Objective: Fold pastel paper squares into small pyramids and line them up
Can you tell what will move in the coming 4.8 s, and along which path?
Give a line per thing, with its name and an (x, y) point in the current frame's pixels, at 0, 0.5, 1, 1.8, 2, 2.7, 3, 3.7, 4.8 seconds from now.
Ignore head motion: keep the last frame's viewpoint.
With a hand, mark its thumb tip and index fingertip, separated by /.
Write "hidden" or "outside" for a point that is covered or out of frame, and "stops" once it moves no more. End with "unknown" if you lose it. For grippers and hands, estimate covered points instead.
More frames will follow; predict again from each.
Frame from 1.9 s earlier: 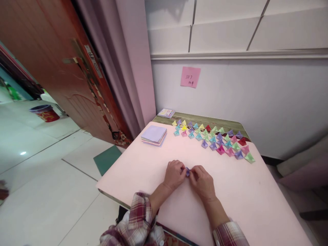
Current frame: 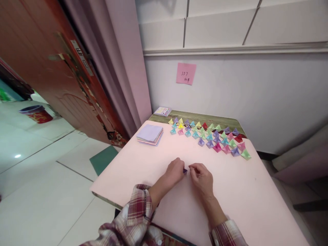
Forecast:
small purple paper pyramid: (185, 171) (183, 171) (184, 168) (182, 172) (183, 172) (183, 171) (181, 171) (182, 171) (186, 160)
left hand: (184, 170)/(184, 170) (183, 171)/(183, 171) (180, 169)/(181, 172) (181, 171)/(182, 171) (180, 170)/(182, 170) (181, 169)/(182, 169) (179, 169)/(182, 164) (178, 169)/(180, 169) (182, 161)/(182, 161)
right hand: (193, 169)/(190, 168) (189, 176)/(184, 172) (183, 175)/(182, 173) (189, 170)/(189, 166) (199, 164)/(198, 164) (201, 164)/(199, 164) (187, 171)/(187, 166) (186, 174)/(184, 171) (206, 162)/(205, 161)

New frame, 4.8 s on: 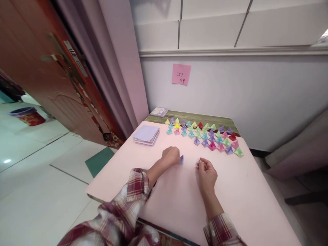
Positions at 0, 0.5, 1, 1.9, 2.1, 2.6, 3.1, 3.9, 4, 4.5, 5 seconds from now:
small purple paper pyramid: (181, 159) (188, 140) stops
lavender paper square: (147, 133) (147, 133) (147, 133) (147, 133) (147, 133) (149, 133) (147, 132) (182, 156) (183, 159) stops
left hand: (178, 160)/(178, 160) (188, 142)/(185, 139) (190, 137)/(188, 139) (150, 145)/(149, 137) (149, 145)/(148, 139) (146, 144)/(147, 139) (144, 141)/(145, 140) (172, 165)/(176, 166) (170, 166)/(175, 166) (169, 171)/(177, 164) (174, 164)/(174, 166)
right hand: (200, 161)/(200, 160) (200, 161)/(199, 159) (198, 161)/(198, 159) (197, 163)/(198, 163) (197, 163)/(198, 163) (198, 163)/(198, 163) (198, 164)/(198, 163) (200, 164)/(205, 155) (199, 166)/(202, 153) (198, 172)/(192, 165) (194, 165)/(196, 169)

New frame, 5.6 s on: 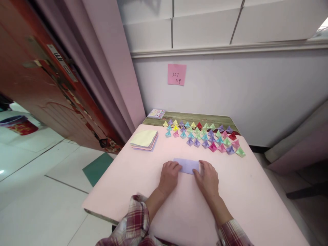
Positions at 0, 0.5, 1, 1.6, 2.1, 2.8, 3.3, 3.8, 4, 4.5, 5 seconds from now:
lavender paper square: (187, 166) (185, 164) (191, 158) (182, 165) (181, 163) (185, 167) (185, 166) (187, 172) (187, 174) (187, 180) (190, 174)
left hand: (177, 171)/(183, 165) (180, 173)/(185, 172) (182, 169)/(183, 169) (183, 167)/(184, 166) (182, 166)/(184, 167) (189, 174)/(188, 171) (186, 171)/(185, 170) (186, 176)/(185, 177) (186, 177)/(184, 177) (187, 177)/(188, 177) (187, 171)/(185, 174)
right hand: (196, 169)/(200, 161) (190, 169)/(195, 163) (198, 165)/(199, 163) (194, 175)/(190, 167) (192, 170)/(194, 172) (191, 171)/(191, 171) (193, 171)/(195, 157) (190, 175)/(191, 163) (190, 174)/(190, 165) (191, 172)/(191, 171) (190, 173)/(190, 173)

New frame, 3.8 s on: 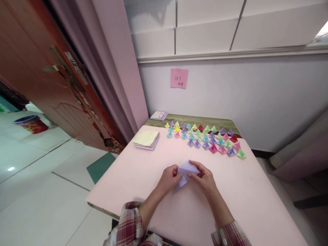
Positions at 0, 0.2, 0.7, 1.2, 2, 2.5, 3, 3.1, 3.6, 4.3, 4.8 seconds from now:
lavender paper square: (186, 170) (186, 172) (186, 179) (189, 173) (188, 170) (188, 170) (185, 173) (184, 172) (187, 174) stops
left hand: (184, 175)/(183, 176) (185, 175)/(183, 176) (186, 175)/(187, 176) (186, 170)/(184, 173) (187, 171)/(188, 170) (186, 169)/(187, 171) (185, 172)/(184, 168) (185, 173)/(183, 167) (181, 172)/(183, 166) (182, 174)/(187, 166) (184, 172)/(184, 168)
right hand: (189, 174)/(190, 163) (189, 173)/(189, 165) (190, 171)/(190, 170) (189, 172)/(189, 172) (190, 170)/(189, 172) (189, 171)/(188, 171) (188, 172)/(187, 173) (188, 173)/(187, 173) (193, 171)/(192, 171) stops

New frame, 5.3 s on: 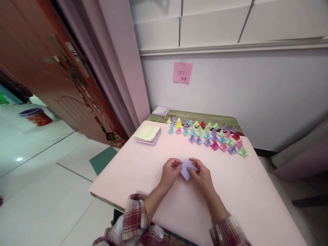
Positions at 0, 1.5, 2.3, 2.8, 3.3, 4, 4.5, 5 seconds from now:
left hand: (182, 166)/(182, 163) (187, 171)/(183, 170) (182, 166)/(183, 161) (183, 171)/(189, 170) (183, 169)/(188, 168) (183, 169)/(185, 162) (186, 166)/(187, 166) (184, 178)/(185, 179)
right hand: (190, 168)/(190, 161) (190, 167)/(192, 170) (190, 167)/(188, 167) (191, 167)/(192, 165) (190, 167)/(193, 168) (188, 171)/(191, 170) (191, 165)/(190, 165) (189, 178)/(187, 177)

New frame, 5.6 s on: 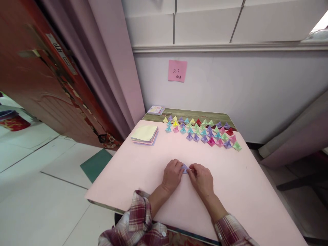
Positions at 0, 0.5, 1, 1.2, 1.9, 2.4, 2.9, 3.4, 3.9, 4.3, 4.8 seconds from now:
lavender paper square: (185, 169) (181, 168) (182, 167) (182, 168) (189, 159) (191, 162) (192, 161) (188, 162) (187, 160) (189, 162) (191, 161)
left hand: (182, 169)/(184, 168) (180, 178)/(187, 173) (181, 181)/(186, 175) (180, 181)/(186, 177) (182, 166)/(181, 165) (191, 161)/(191, 161) (192, 162)/(193, 162) (190, 164)/(191, 164) (187, 163)/(189, 165) (186, 166)/(189, 164) (187, 165)/(191, 159)
right hand: (190, 169)/(191, 170) (187, 171)/(181, 167) (187, 168)/(184, 164) (185, 170)/(185, 165) (192, 159)/(192, 161) (193, 160)/(191, 160) (194, 160)/(192, 160) (190, 163)/(193, 159) (190, 165)/(190, 159) (190, 167)/(188, 161) (193, 165)/(191, 159)

